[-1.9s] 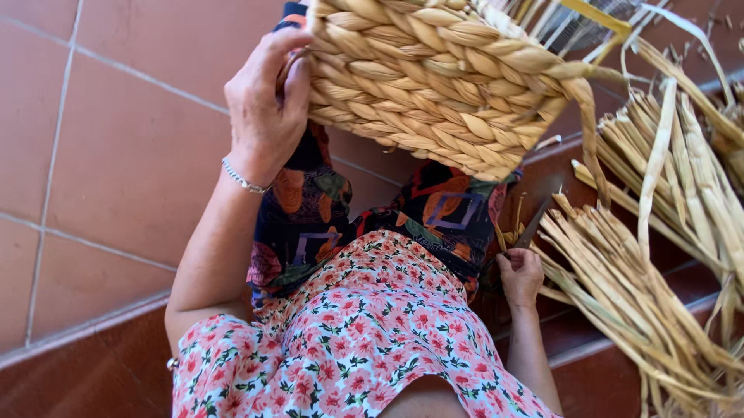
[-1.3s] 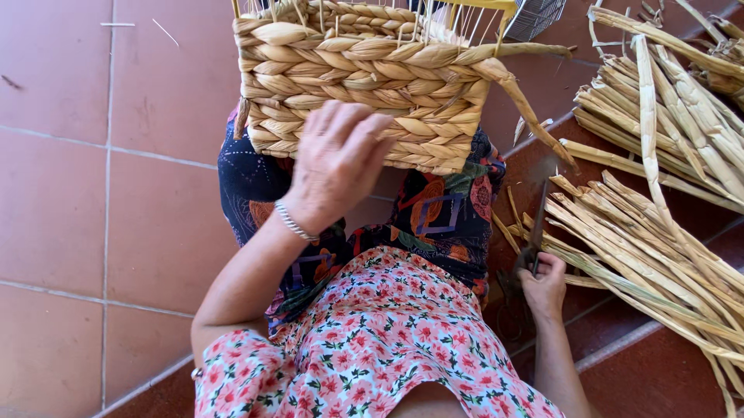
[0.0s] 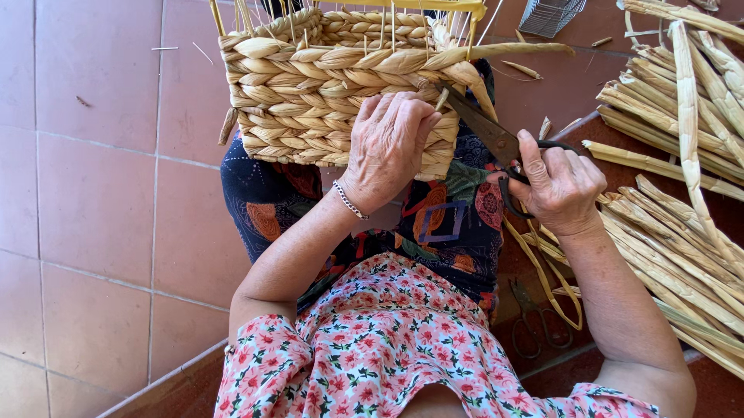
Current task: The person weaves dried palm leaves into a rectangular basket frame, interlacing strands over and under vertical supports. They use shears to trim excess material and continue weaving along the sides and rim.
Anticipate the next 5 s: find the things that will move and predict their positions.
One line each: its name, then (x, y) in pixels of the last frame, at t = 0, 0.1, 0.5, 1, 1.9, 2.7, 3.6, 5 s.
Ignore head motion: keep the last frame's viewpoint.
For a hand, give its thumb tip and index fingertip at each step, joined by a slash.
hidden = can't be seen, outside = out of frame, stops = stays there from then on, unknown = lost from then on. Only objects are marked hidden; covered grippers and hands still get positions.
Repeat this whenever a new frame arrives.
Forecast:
rectangular woven basket: (346, 87) (347, 88) (344, 85) (347, 83) (348, 83) (338, 82) (343, 75) (317, 54)
large black-handled shears: (502, 144) (504, 145) (494, 133) (516, 151) (480, 97) (518, 123) (461, 116) (399, 85)
left hand: (439, 118)/(427, 115) (439, 115)/(427, 113) (441, 116)/(428, 115) (430, 132)/(420, 127) (402, 78)/(403, 74) (356, 121)/(349, 115) (377, 101)/(379, 82) (263, 91)/(255, 77)
right hand: (499, 173)/(522, 128) (496, 176)/(523, 129) (484, 162)/(518, 118) (501, 186)/(541, 138) (487, 124)/(493, 69) (517, 160)/(539, 102) (476, 146)/(479, 98) (416, 124)/(416, 62)

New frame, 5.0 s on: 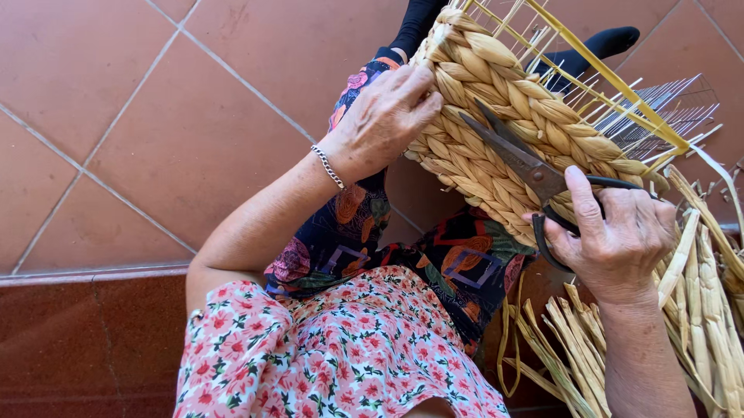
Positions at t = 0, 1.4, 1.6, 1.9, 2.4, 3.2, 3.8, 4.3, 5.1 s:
rectangular woven basket: (523, 128) (504, 139) (504, 139) (504, 139) (504, 139) (504, 139) (504, 139) (504, 139) (448, 171)
large black-handled shears: (541, 178) (560, 139) (593, 203) (555, 275) (524, 268) (504, 267) (500, 263) (553, 312) (560, 217)
left hand: (427, 107)/(437, 95) (371, 34)/(374, 45) (339, 84)/(344, 84) (434, 207)/(433, 196) (434, 185)/(437, 197) (441, 203)/(442, 205) (431, 205)/(433, 209) (415, 194)/(412, 186) (345, 201)/(327, 155)
right hand: (534, 216)/(571, 173) (542, 191)/(587, 136) (568, 247)/(604, 201) (575, 319)/(564, 267) (525, 295)/(528, 261) (495, 287)/(507, 254) (489, 280)/(502, 247) (569, 362)/(556, 302) (524, 238)/(536, 224)

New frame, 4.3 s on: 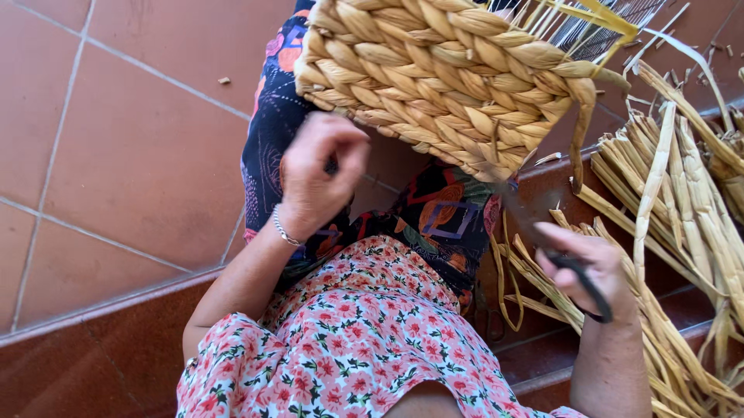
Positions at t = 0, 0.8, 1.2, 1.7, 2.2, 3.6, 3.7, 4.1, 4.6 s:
rectangular woven basket: (448, 72) (399, 112) (393, 106) (394, 101) (393, 94) stops
large black-handled shears: (535, 232) (529, 133) (528, 93) (481, 95) (489, 76) (390, 175) (390, 174) (384, 173) (419, 161)
left hand: (361, 145)/(355, 136) (297, 171)/(267, 127) (299, 164)/(279, 135) (321, 179)/(312, 147) (315, 167)/(312, 168) (342, 165)/(341, 163) (342, 164)/(341, 163) (340, 163)/(339, 160) (346, 165)/(347, 160)
right hand: (558, 278)/(538, 222) (495, 165)/(506, 147) (492, 130)/(516, 92) (472, 102)/(485, 77) (493, 117)/(501, 73) (400, 195)/(398, 172) (400, 196)/(397, 172) (391, 194)/(399, 177) (425, 195)/(431, 157)

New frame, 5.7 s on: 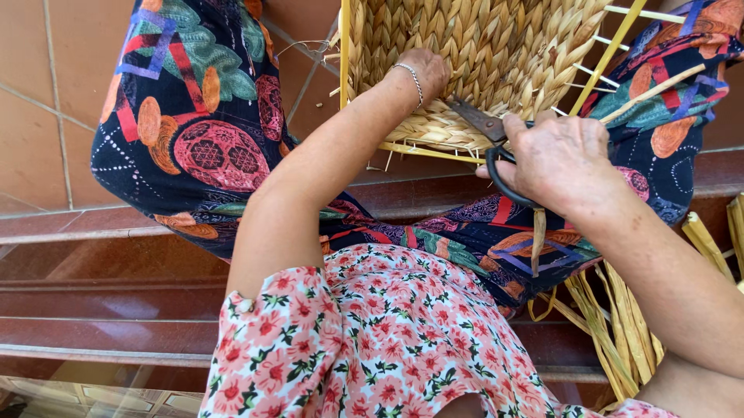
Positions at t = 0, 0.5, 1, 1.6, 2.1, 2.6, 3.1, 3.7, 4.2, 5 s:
large black-handled shears: (492, 129) (479, 121) (475, 125) (540, 118) (533, 161) (529, 154) (527, 151) (492, 139) (485, 135) (521, 151)
left hand: (431, 87)/(433, 76) (430, 87)/(430, 77) (427, 92)/(437, 83) (431, 89)/(434, 79) (473, 93)/(465, 98) (490, 105)/(492, 107) (478, 88)/(478, 79) (464, 89)/(463, 71) (463, 88)/(461, 70) (474, 74)/(474, 64)
right hand: (481, 172)/(516, 124) (461, 159)/(503, 128) (460, 150)/(501, 138) (512, 180)/(566, 117) (516, 208)/(562, 156) (514, 191)/(558, 165) (506, 192)/(556, 149) (469, 170)/(525, 148) (462, 166)/(518, 157) (505, 195)/(548, 156)

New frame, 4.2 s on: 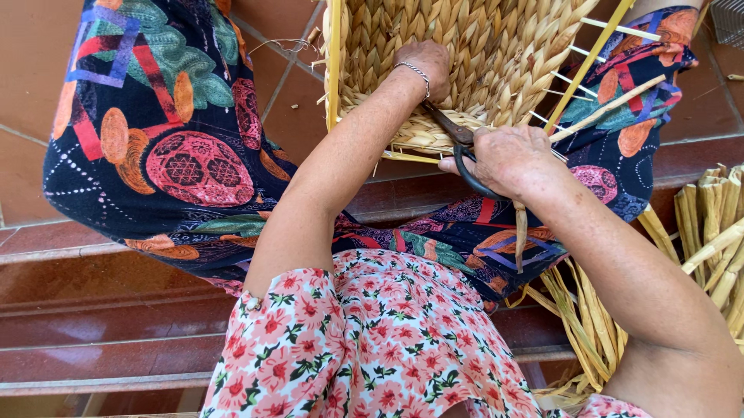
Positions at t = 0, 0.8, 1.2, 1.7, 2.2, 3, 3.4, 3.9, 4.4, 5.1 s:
large black-handled shears: (460, 136) (497, 152) (552, 184) (519, 156) (518, 147) (508, 149) (520, 162) (537, 149) (534, 144) (532, 163)
left hand: (436, 88)/(433, 69) (447, 74)/(446, 64) (503, 116)/(495, 109) (483, 101)/(485, 105) (488, 99)/(491, 99) (495, 98)/(493, 98) (503, 60)/(510, 50) (541, 44)/(531, 48) (537, 53)/(524, 59) (577, 29)/(560, 27)
right hand: (441, 166)/(491, 156) (485, 195)/(521, 156) (531, 237)/(585, 182) (518, 194)/(556, 159) (503, 184)/(553, 161) (488, 178)/(537, 175) (515, 182)/(525, 186) (569, 152)/(518, 164) (560, 148)/(514, 161) (559, 174)/(511, 167)

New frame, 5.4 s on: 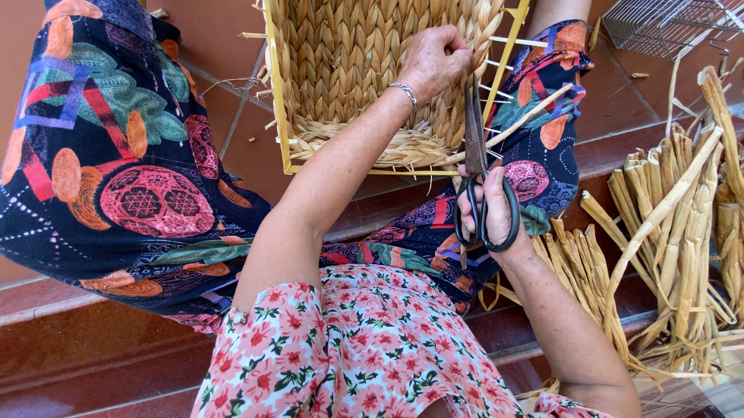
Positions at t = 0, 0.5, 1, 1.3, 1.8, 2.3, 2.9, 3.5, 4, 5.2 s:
rectangular woven basket: (379, 67) (379, 67) (379, 67) (379, 67) (379, 67) (379, 67) (379, 67) (379, 67) (379, 67) (389, 49)
large black-handled shears: (475, 160) (471, 189) (466, 173) (464, 176) (467, 80) (466, 59) (467, 46) (467, 34) (467, 27) (504, 103)
left hand: (476, 44)/(469, 47) (456, 108)/(448, 108) (451, 108)/(440, 112) (447, 96)/(439, 96) outside outside outside outside outside outside
right hand: (501, 168)/(459, 171) (499, 192)/(455, 203) (496, 167)/(453, 194) (486, 176)/(451, 192) (493, 83)/(448, 94) (483, 60)/(448, 73) (485, 50)/(449, 53) (488, 35)/(450, 43) (471, 30)/(450, 69) (529, 138)/(483, 102)

